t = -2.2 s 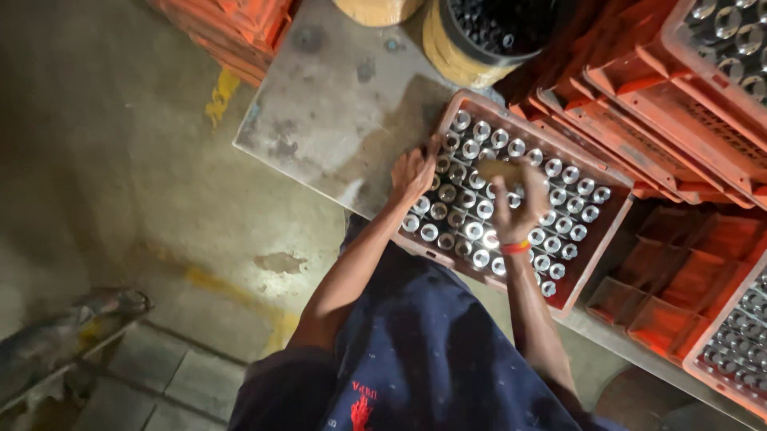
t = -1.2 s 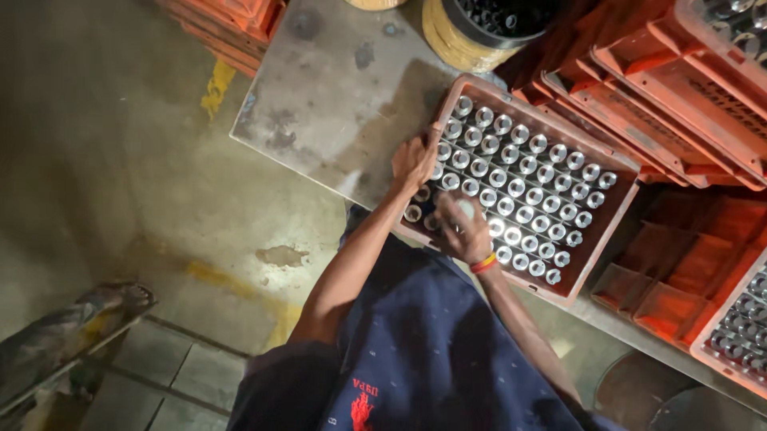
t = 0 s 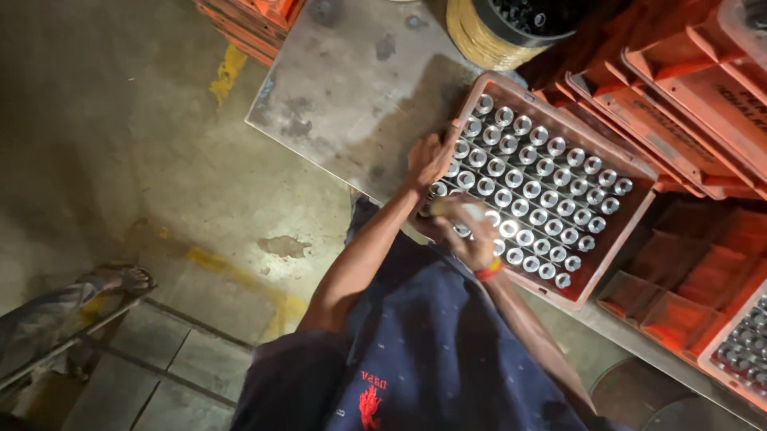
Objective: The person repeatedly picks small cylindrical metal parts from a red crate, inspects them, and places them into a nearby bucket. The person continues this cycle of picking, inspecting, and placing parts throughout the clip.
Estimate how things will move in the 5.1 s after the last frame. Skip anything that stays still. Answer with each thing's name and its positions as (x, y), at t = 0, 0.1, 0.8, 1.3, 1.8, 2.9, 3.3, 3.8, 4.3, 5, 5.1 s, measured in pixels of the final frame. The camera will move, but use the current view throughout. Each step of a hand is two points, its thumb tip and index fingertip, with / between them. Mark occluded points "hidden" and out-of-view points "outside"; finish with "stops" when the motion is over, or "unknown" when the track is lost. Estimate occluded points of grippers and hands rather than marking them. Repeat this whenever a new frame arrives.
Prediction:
cream plastic cylinder tool: (453, 210) (471, 199) (486, 152) (524, 104) (503, 100) (485, 132) outside outside stops
metal cylinder: (503, 116) (503, 116) (503, 116) (503, 116) (503, 116) (503, 116) (503, 116) (512, 121) (521, 125) (523, 180) (524, 181)
left hand: (458, 126)/(454, 136) (460, 129)/(458, 122) (457, 121)/(455, 132) (456, 125)/(448, 142) (453, 125)/(440, 147) (479, 144)/(471, 119) outside (461, 107)/(469, 84) (488, 75)/(484, 65) (472, 129)/(489, 107) (477, 126)/(488, 103)
right hand: (437, 221)/(444, 207) (463, 207)/(483, 191) (471, 160)/(481, 145) (518, 105)/(541, 85) (491, 99)/(508, 71) (573, 226)/(585, 213) (562, 235)/(569, 223) (491, 137)/(505, 117) (514, 127)/(519, 118) (515, 173)/(503, 174) (513, 173)/(504, 178)

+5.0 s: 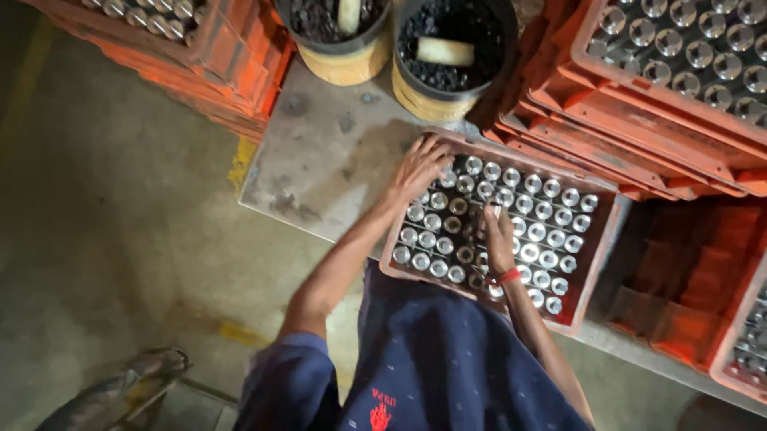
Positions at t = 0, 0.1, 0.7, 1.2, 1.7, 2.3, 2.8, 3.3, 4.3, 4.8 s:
metal cylinder: (494, 213) (496, 214) (454, 161) stops
metal cylinder: hidden hidden hidden (449, 178) (476, 192) (446, 179) stops
metal cylinder: hidden hidden hidden hidden hidden hidden (455, 207) (448, 208) (440, 198) (440, 198)
metal cylinder: hidden hidden hidden hidden hidden hidden hidden hidden (418, 236) (417, 216)
metal cylinder: hidden hidden hidden hidden hidden hidden hidden hidden (479, 250) (434, 220)
left hand: (444, 174)/(454, 153) (446, 172)/(451, 149) (425, 177)/(440, 150) (435, 179)/(425, 160) (425, 170)/(423, 164) (424, 205)/(428, 190) (429, 195)/(421, 185) (425, 227)/(433, 200) (430, 222)/(424, 205) (413, 258)/(427, 239)
right hand: (491, 208)/(482, 210) (490, 208)/(485, 214) (462, 181)/(467, 159) (450, 186)/(456, 172) (499, 178)/(497, 171) (459, 211)/(459, 200) (467, 209)/(473, 200) (450, 229)/(457, 206) (478, 233)/(478, 225) (455, 258)/(453, 247)

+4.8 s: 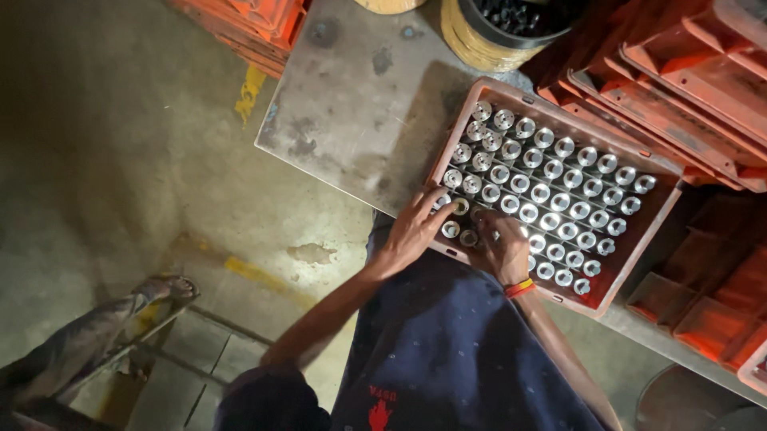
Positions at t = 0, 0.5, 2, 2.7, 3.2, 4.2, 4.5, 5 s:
metal cylinder: (485, 225) (470, 203) (457, 207) (457, 207) hidden hidden hidden hidden
metal cylinder: hidden hidden (432, 224) (444, 223) (418, 217) hidden hidden hidden
metal cylinder: hidden hidden (465, 233) (483, 239) (436, 223) hidden hidden hidden
left hand: (436, 219)/(454, 201) (447, 193)/(446, 183) (428, 232)/(423, 221) (425, 229)/(442, 211) (444, 156)/(417, 126) (426, 130)/(401, 114) (491, 150)/(488, 127) (528, 132)/(519, 103)
right hand: (482, 225)/(481, 213) (458, 205)/(461, 194) (478, 251)/(478, 233) (467, 227)/(467, 212) (609, 221)/(639, 211) (595, 200)/(628, 200) (555, 184)/(571, 166) (531, 143)/(544, 128)

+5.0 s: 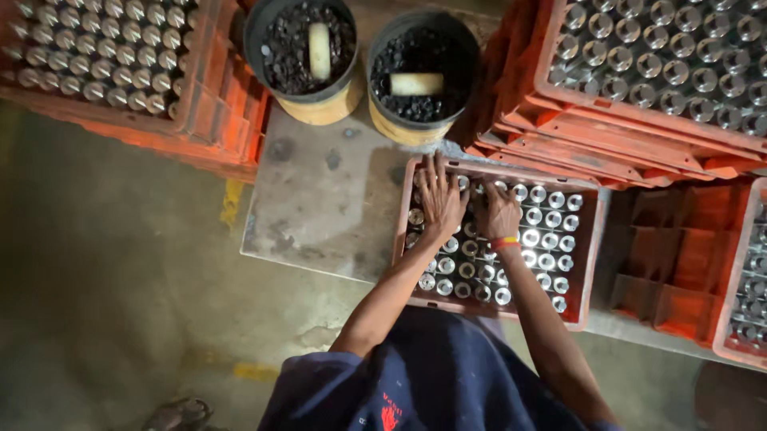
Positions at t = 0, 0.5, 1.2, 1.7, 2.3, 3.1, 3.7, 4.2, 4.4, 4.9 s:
metal cylinder: hidden (517, 196) (482, 194) (478, 187) stops
metal cylinder: hidden hidden (467, 208) (477, 203) (519, 227) (475, 207) stops
metal cylinder: hidden hidden hidden hidden hidden (450, 217) (451, 232) (453, 223) stops
metal cylinder: hidden hidden hidden hidden hidden (472, 226) (481, 241) (471, 230) stops
metal cylinder: hidden hidden hidden hidden hidden hidden hidden (470, 245) (485, 256) (469, 254)
left hand: (470, 183)/(454, 163) (461, 176)/(456, 171) (445, 214)/(440, 198) (461, 203)/(445, 189) (446, 187)/(458, 198) (458, 214)/(446, 210) (448, 247)/(453, 221) (461, 242)/(447, 231) (454, 243)/(443, 232) (444, 266)/(449, 248)
right hand: (475, 192)/(481, 178) (544, 179)/(538, 171) (482, 219)/(487, 206) (477, 207)/(482, 197) (521, 206)/(509, 209) (469, 224)/(468, 218) (476, 246)/(490, 230) (463, 243)/(470, 237) (499, 253)/(504, 241) (478, 270)/(478, 252)

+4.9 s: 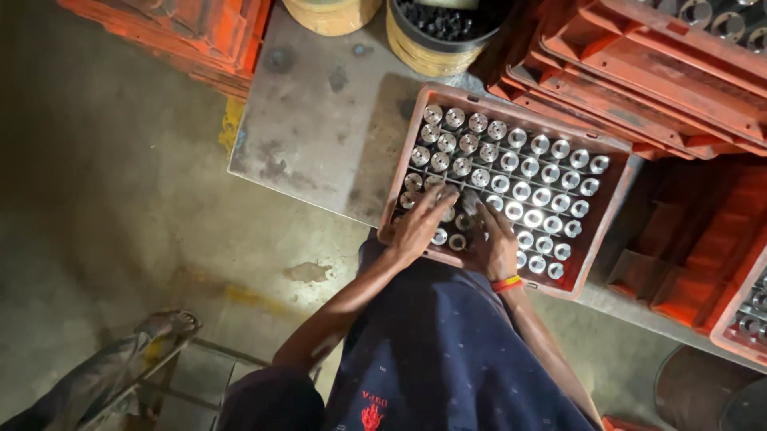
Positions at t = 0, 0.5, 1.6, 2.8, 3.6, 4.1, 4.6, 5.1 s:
metal cylinder: hidden hidden hidden (522, 169) hidden hidden (524, 161) (537, 181)
left hand: (443, 216)/(452, 197) (457, 216)/(446, 201) (439, 238)/(441, 230) (437, 227)/(440, 221) (510, 131)/(494, 124) (484, 157)/(499, 131) (505, 155)/(494, 140) (497, 177)/(498, 151)
right hand: (478, 225)/(482, 205) (464, 224)/(466, 218) (465, 258)/(460, 239) (486, 232)/(480, 221) (536, 142)/(551, 133) (528, 160)/(541, 149) (510, 161)/(517, 156) (527, 188)/(542, 171)

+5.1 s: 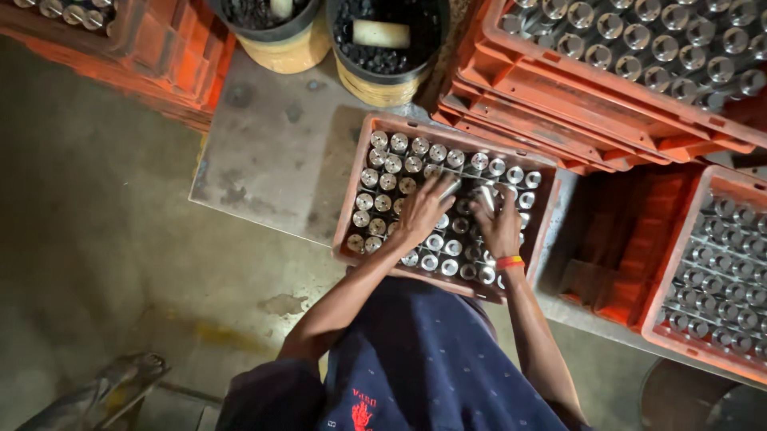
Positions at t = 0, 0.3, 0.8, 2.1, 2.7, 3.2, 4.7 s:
metal cylinder: (484, 200) (470, 185) stops
metal cylinder: hidden (486, 219) (501, 221) (464, 207) stops
metal cylinder: hidden hidden hidden (504, 244) (457, 225) stops
metal cylinder: hidden hidden hidden hidden (460, 251) (497, 259) (452, 251)
left hand: (451, 199)/(450, 174) (441, 205)/(443, 194) (451, 198)/(446, 189) (447, 214)/(442, 205) (434, 252)/(426, 234) (432, 224)/(441, 231) (427, 275)/(432, 251)
right hand: (478, 208)/(491, 192) (480, 214)/(485, 208) (535, 213)/(523, 203) (498, 233)/(501, 226) (450, 254)/(454, 245) (496, 242)/(489, 236) (460, 280)/(461, 260)

